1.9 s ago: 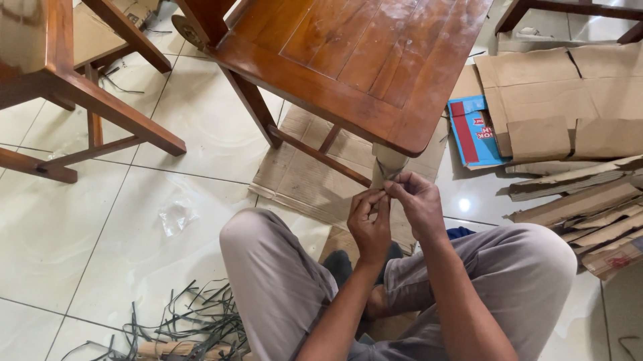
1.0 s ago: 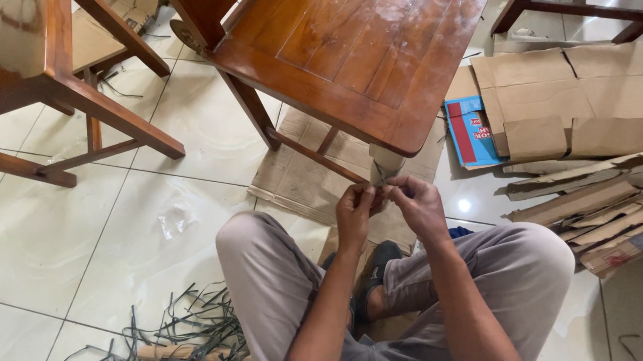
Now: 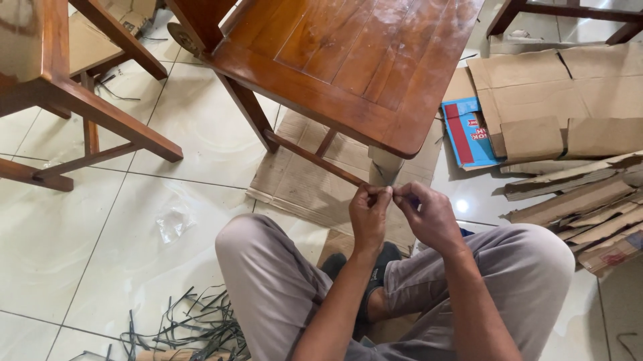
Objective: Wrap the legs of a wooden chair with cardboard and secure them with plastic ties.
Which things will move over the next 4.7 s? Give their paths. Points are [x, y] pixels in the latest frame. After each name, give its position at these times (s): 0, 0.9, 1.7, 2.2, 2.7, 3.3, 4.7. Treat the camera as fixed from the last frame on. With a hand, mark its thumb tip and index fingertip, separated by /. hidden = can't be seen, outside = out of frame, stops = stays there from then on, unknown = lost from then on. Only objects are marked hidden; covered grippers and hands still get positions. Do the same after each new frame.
black plastic tie: [384, 179] [384, 177] [380, 174] [384, 171] [386, 174] [389, 176] [399, 167]
left hand: [390, 189]/[384, 195] [390, 194]/[389, 199] [377, 177]/[382, 180] [376, 174]/[381, 176] [389, 186]/[386, 179] [389, 182]/[386, 182] [387, 184]/[397, 180]
right hand: [397, 203]/[397, 197] [389, 185]/[388, 183] [390, 182]/[390, 181] [398, 181]/[394, 182] [396, 183]/[392, 180] [402, 189]/[401, 183] [412, 156]/[409, 152]

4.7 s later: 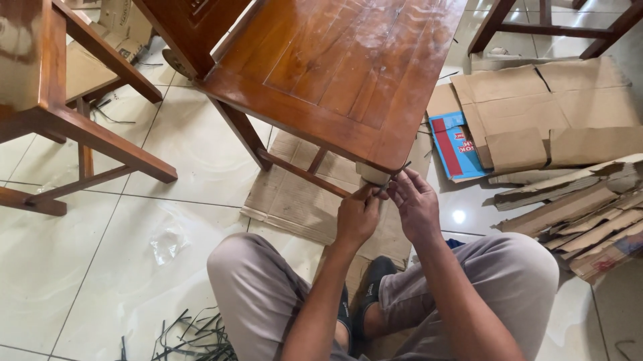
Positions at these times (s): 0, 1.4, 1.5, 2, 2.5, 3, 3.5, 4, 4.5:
left hand: [376, 200]/[386, 195] [366, 195]/[378, 201] [365, 196]/[377, 194] [366, 192]/[369, 188] [378, 195]/[380, 194] stops
right hand: [399, 172]/[396, 168] [410, 172]/[409, 177] [409, 176]/[406, 179] [389, 192]/[391, 190] [385, 192]/[383, 184] [384, 194]/[380, 188] [383, 195]/[381, 191] [386, 200]/[385, 194] [391, 193]/[391, 194]

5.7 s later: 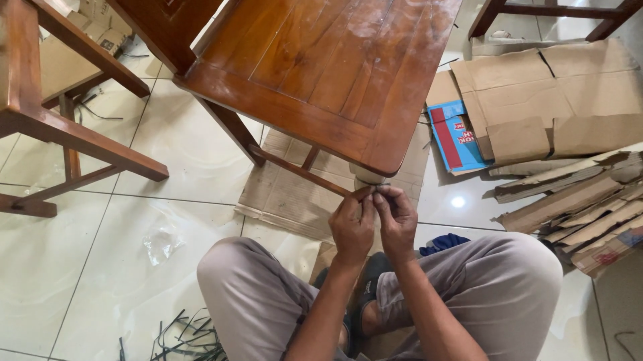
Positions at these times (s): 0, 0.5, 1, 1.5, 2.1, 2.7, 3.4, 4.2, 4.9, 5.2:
left hand: [369, 195]/[374, 190] [371, 198]/[384, 195] [373, 193]/[375, 188] [374, 191]/[374, 188] [371, 184]/[374, 185] [370, 185]/[373, 185] [378, 186]/[374, 191] [381, 191]/[374, 194] [375, 190]/[371, 190] [389, 200]/[381, 201]
right hand: [378, 196]/[378, 191] [379, 198]/[379, 192] [382, 193]/[381, 190] [384, 193]/[381, 190] [387, 194]/[389, 191] [384, 208]/[389, 209] [384, 212]/[381, 207] [384, 206]/[379, 208] [413, 215]/[407, 223] [411, 213]/[401, 222]

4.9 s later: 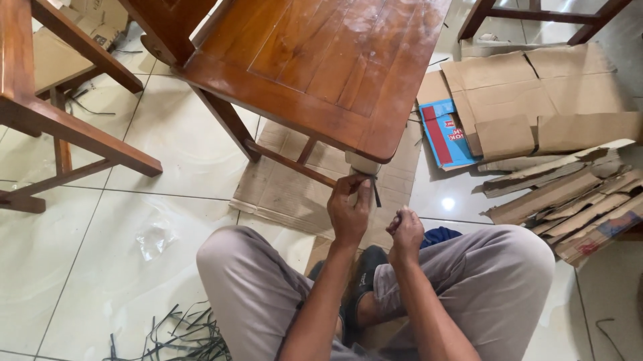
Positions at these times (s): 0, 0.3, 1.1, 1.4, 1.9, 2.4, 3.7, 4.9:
left hand: [368, 180]/[365, 180] [382, 191]/[374, 191] [359, 191]/[357, 188] [339, 183]/[344, 178] [350, 181]/[349, 175] [374, 205]/[384, 202] [300, 240]/[298, 234] [216, 312]/[213, 311]
right hand: [405, 207]/[399, 214] [403, 205]/[393, 214] [393, 206]/[385, 214] [393, 206]/[384, 214] [390, 208]/[382, 216] [389, 207]/[382, 217] [314, 232]/[314, 232] [243, 306]/[242, 295]

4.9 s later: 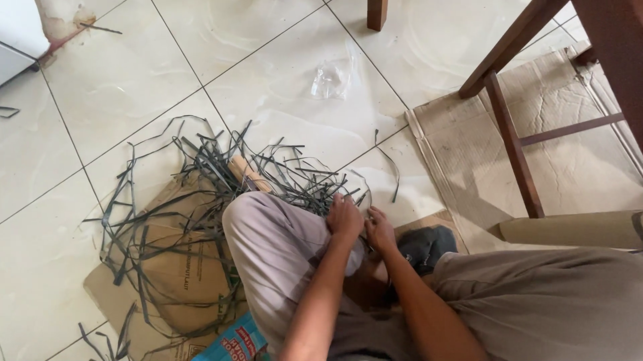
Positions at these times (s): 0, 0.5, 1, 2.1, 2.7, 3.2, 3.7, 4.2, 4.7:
thin black plastic tie: [360, 189] [353, 189] [357, 187] [463, 190] [550, 256] [573, 288] [557, 264] [561, 272] [562, 253]
left hand: [355, 208]/[351, 203] [342, 191]/[340, 182] [350, 167]/[343, 164] [455, 177]/[446, 168] [555, 253]/[551, 245] [576, 246]/[587, 230] [599, 218]/[592, 226] [587, 209]/[582, 205] [550, 224]/[540, 226]
right hand: [366, 220]/[369, 210] [357, 226]/[355, 215] [358, 229]/[356, 220] [506, 224]/[501, 228] [556, 261]/[549, 268] outside/[633, 279] [621, 260]/[610, 250] [604, 260]/[603, 249] [600, 271]/[597, 268]

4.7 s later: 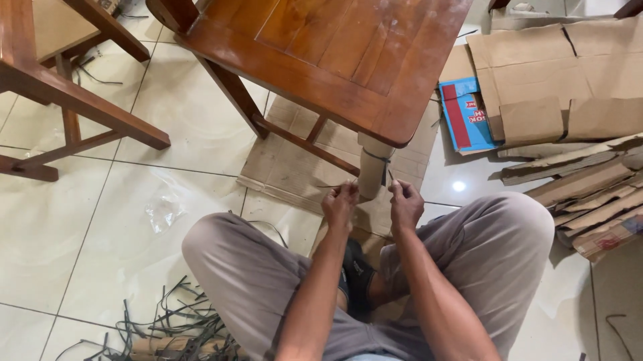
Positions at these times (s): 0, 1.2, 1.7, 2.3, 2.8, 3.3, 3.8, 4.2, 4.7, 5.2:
thin black plastic tie: [372, 191] [367, 201] [370, 207] [371, 202] [377, 199] [372, 195] [373, 193] stops
left hand: [348, 181]/[348, 186] [370, 197]/[366, 199] [370, 202]/[369, 204] [369, 202]/[368, 196] [374, 197]/[373, 199] [376, 196]/[375, 200] [372, 197]/[373, 202] [366, 191]/[369, 199] [362, 183]/[373, 187] [369, 198]/[374, 191]
right hand: [395, 183]/[394, 181] [364, 214]/[363, 212] [382, 200]/[380, 194] [377, 198]/[377, 196] [391, 219]/[391, 217] [380, 204]/[381, 196] [379, 197]/[376, 189] [374, 194]/[375, 193] [377, 191]/[377, 196] [377, 197]/[375, 197]

